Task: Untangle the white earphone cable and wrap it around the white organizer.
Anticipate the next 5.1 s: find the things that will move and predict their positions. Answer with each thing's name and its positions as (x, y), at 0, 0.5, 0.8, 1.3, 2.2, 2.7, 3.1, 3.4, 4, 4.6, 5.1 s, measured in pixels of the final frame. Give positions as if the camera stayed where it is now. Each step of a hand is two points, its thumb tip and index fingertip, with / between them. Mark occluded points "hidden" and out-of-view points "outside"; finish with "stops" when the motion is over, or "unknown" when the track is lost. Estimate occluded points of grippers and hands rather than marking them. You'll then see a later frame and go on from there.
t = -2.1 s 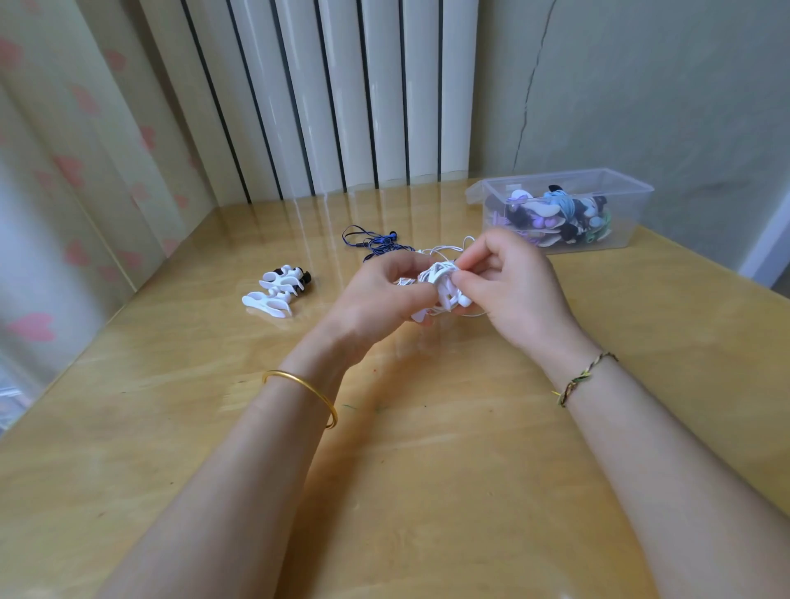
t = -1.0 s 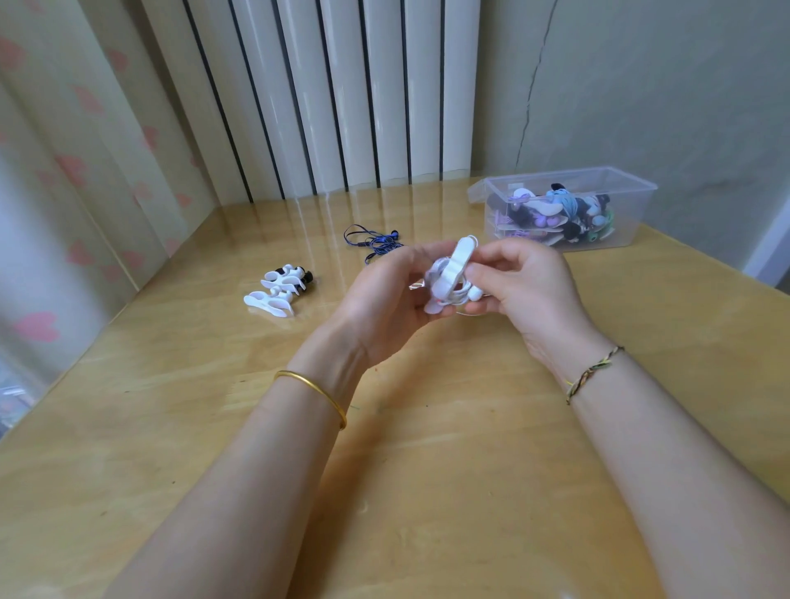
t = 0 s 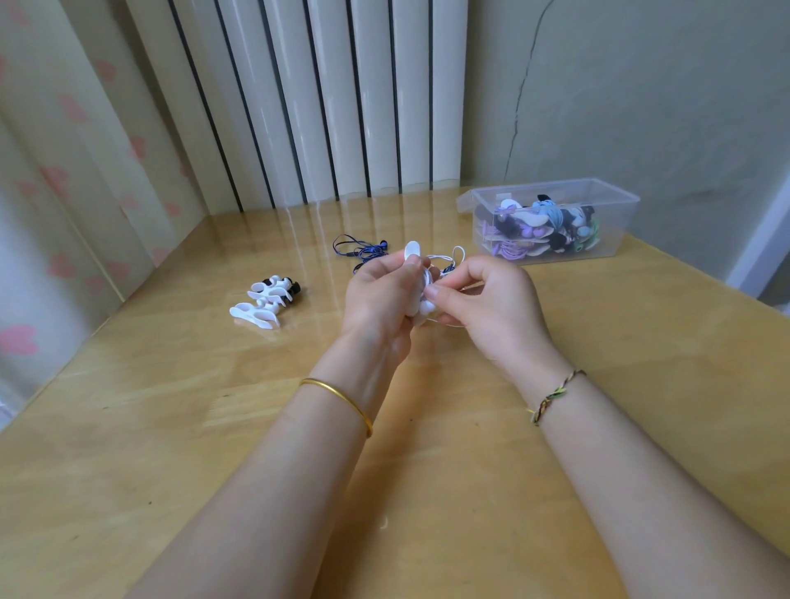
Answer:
coiled white earphones in white clip: (418, 280) (474, 222) (532, 208) (575, 168) (571, 189) stops
white earphones with thicker cable: hidden (413, 278) (413, 278) (413, 278) (413, 278) (413, 278) (426, 287) (444, 253) (435, 280) (473, 257) (460, 289)
left hand: (419, 262)/(427, 259) (468, 216)/(462, 213) (528, 207)/(518, 200) (568, 159)/(559, 157) (511, 164)/(522, 151) (456, 180)/(472, 170) (405, 278)/(408, 260) (427, 290)/(407, 238) (378, 244)/(388, 242) (347, 265)/(359, 249) (328, 249)/(331, 222)
right hand: (426, 289)/(435, 296) (467, 245)/(487, 237) (534, 214)/(546, 227) (563, 169)/(572, 179) (584, 182)/(586, 174) (558, 184)/(535, 179) (446, 296)/(434, 288) (468, 226)/(471, 222) (466, 279)/(472, 278) (564, 219)/(571, 232) (501, 302)/(501, 297)

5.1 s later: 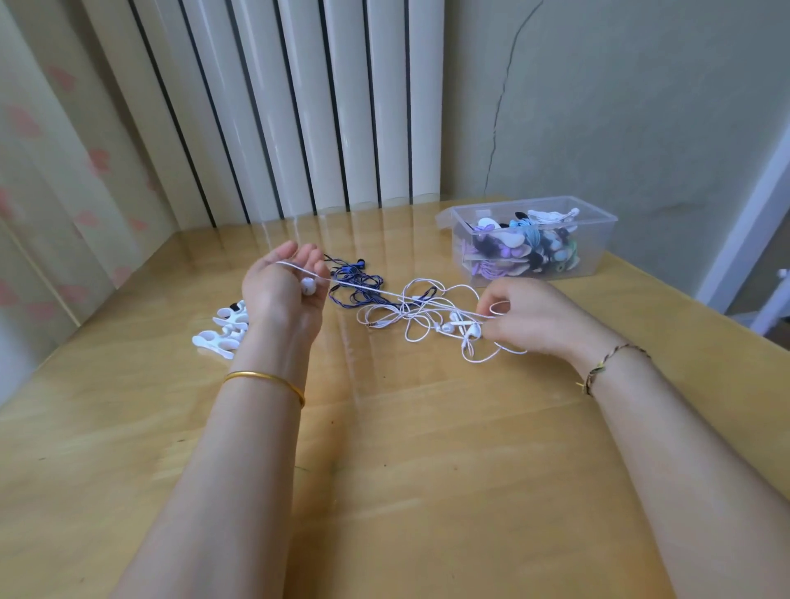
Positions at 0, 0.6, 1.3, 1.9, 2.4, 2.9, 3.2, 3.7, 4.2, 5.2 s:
white earphones with thicker cable: (438, 315) (480, 279) (454, 259) (444, 265) (476, 249) (464, 257) (463, 261) (493, 250) (464, 349) (509, 262)
left hand: (298, 275)/(301, 246) (398, 273)/(418, 272) (437, 231)/(443, 239) (362, 221)/(376, 230) (375, 268)/(371, 272) (337, 240)/(338, 238) (338, 232)/(344, 229) (349, 259)/(355, 258) (362, 272)/(373, 271) (437, 259)/(441, 266)
right hand: (481, 329)/(481, 324) (489, 249)/(480, 234) (453, 255)/(444, 264) (469, 275)/(510, 299) (528, 227)/(524, 243) (541, 241)/(545, 264) (559, 294)/(567, 305) (544, 200)/(514, 196) (541, 325)/(549, 318) (517, 194)/(514, 203)

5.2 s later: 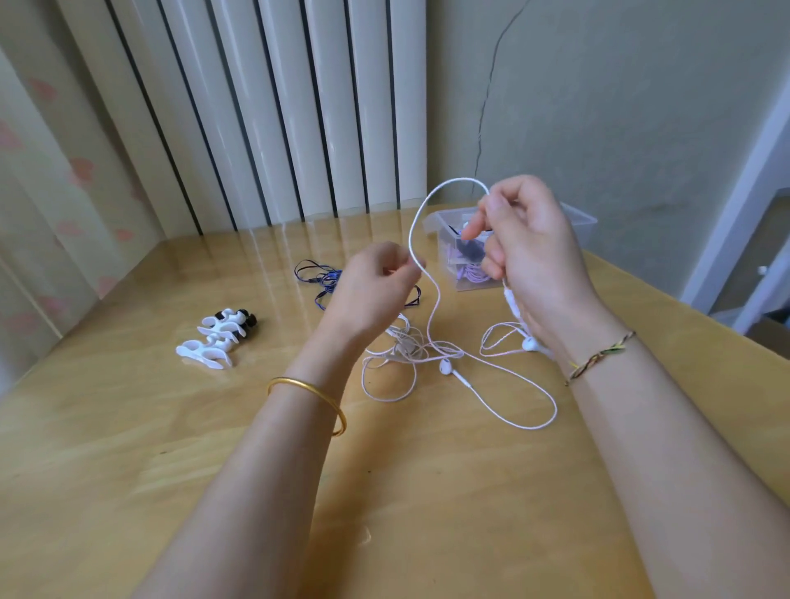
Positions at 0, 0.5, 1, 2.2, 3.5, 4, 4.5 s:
white earphones with thicker cable: (488, 266) (526, 282) (498, 289) (499, 288) (504, 284) (530, 326) (498, 305)
white earphones with thin cable: (405, 352) (404, 357) (373, 311) (371, 348) (397, 302) (414, 376) (400, 342)
left hand: (418, 264)/(423, 270) (418, 312)/(411, 322) (363, 254)/(365, 258) (391, 290)/(399, 283) (381, 206)/(390, 200) (460, 374)/(444, 331) (397, 299)/(394, 294)
right hand: (494, 198)/(490, 207) (559, 210)/(568, 215) (506, 229)/(517, 249) (534, 212)/(542, 214) (521, 212)/(511, 219) (588, 196)/(575, 199) (519, 196)/(506, 192)

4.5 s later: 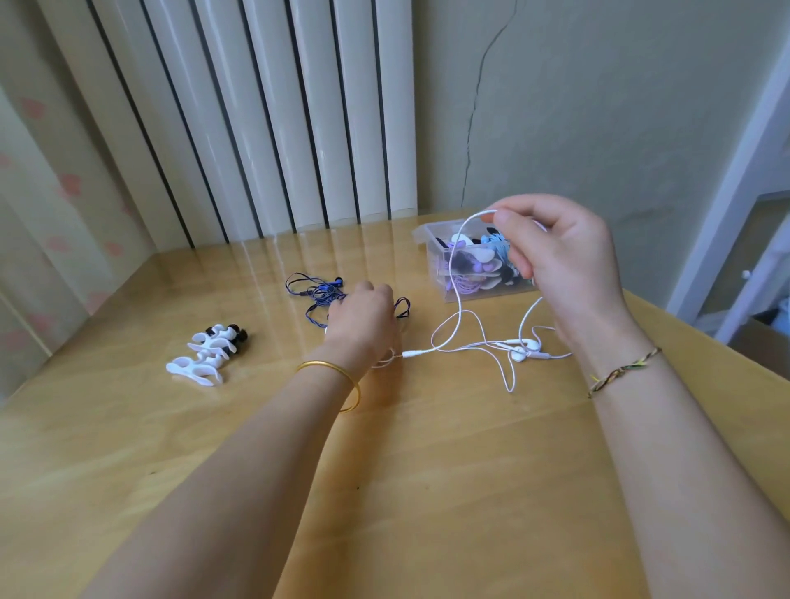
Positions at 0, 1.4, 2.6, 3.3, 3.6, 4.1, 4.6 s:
white earphones with thicker cable: (481, 321) (465, 330) (491, 348) (488, 343) (412, 292) (419, 277) (416, 291)
white earphones with thin cable: (388, 358) (370, 376) stops
left hand: (386, 312)/(384, 308) (407, 309)/(417, 333) (438, 293)/(472, 310) (442, 293)/(461, 324) (399, 252)/(422, 240) (404, 243)/(437, 240) (411, 254)/(441, 268)
right hand: (499, 216)/(487, 212) (487, 262)/(475, 270) (487, 258)/(470, 258) (474, 266)/(466, 282) (424, 323)/(418, 354) (443, 298)/(439, 330) (452, 294)/(446, 315)

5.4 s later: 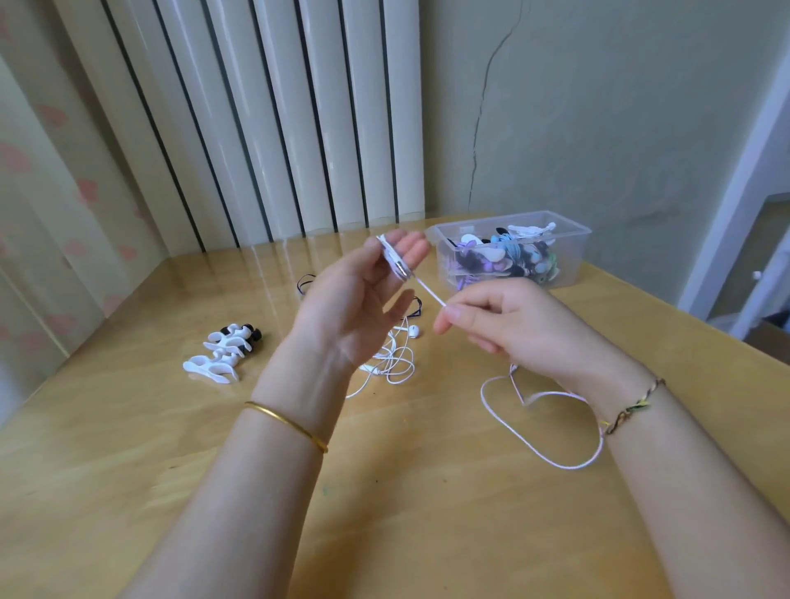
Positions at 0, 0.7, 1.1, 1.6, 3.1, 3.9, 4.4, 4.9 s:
white earphones with thicker cable: (401, 266) (389, 254) (427, 271) (389, 246) (414, 293) (367, 313) (351, 317) (309, 308)
left hand: (388, 238)/(412, 226) (376, 230)/(406, 221) (422, 298)/(436, 291) (379, 229)/(396, 213) (398, 247)/(419, 274) (341, 277)/(361, 294) (319, 256)/(333, 288) (256, 272)/(281, 293)
right hand: (445, 307)/(437, 330) (450, 295)/(444, 323) (447, 280)/(448, 310) (453, 309)/(454, 331) (425, 291)/(414, 289) (361, 301)/(352, 301) (335, 289)/(334, 313) (318, 289)/(306, 301)

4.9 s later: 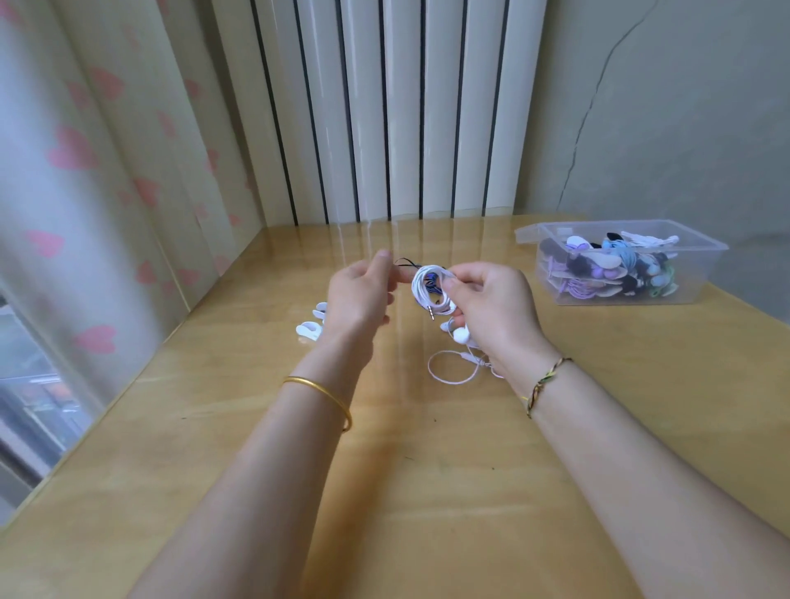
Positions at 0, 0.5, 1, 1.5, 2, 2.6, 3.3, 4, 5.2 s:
white earphones with thicker cable: (433, 291) (420, 306) (426, 304) (474, 301) (623, 320) (640, 333) (632, 333) (630, 336) (596, 321)
white clip organizer: (321, 311) (321, 311) (351, 317) (417, 295) (627, 422) (633, 426) (656, 352) (646, 349) (613, 308)
left hand: (386, 251)/(409, 273) (327, 301)/(346, 289) (352, 302)/(361, 299) (417, 284)/(406, 287) (588, 393)/(585, 411) (622, 436)/(621, 397) (640, 346)/(640, 340) (612, 340)/(627, 346) (570, 295)/(548, 306)
right hand: (442, 274)/(434, 285) (432, 291)/(422, 299) (438, 291)/(428, 300) (482, 286)/(477, 288) (638, 309)/(629, 319) (653, 324)/(639, 325) (641, 319)/(632, 324) (642, 320)/(624, 319) (625, 323)/(638, 316)

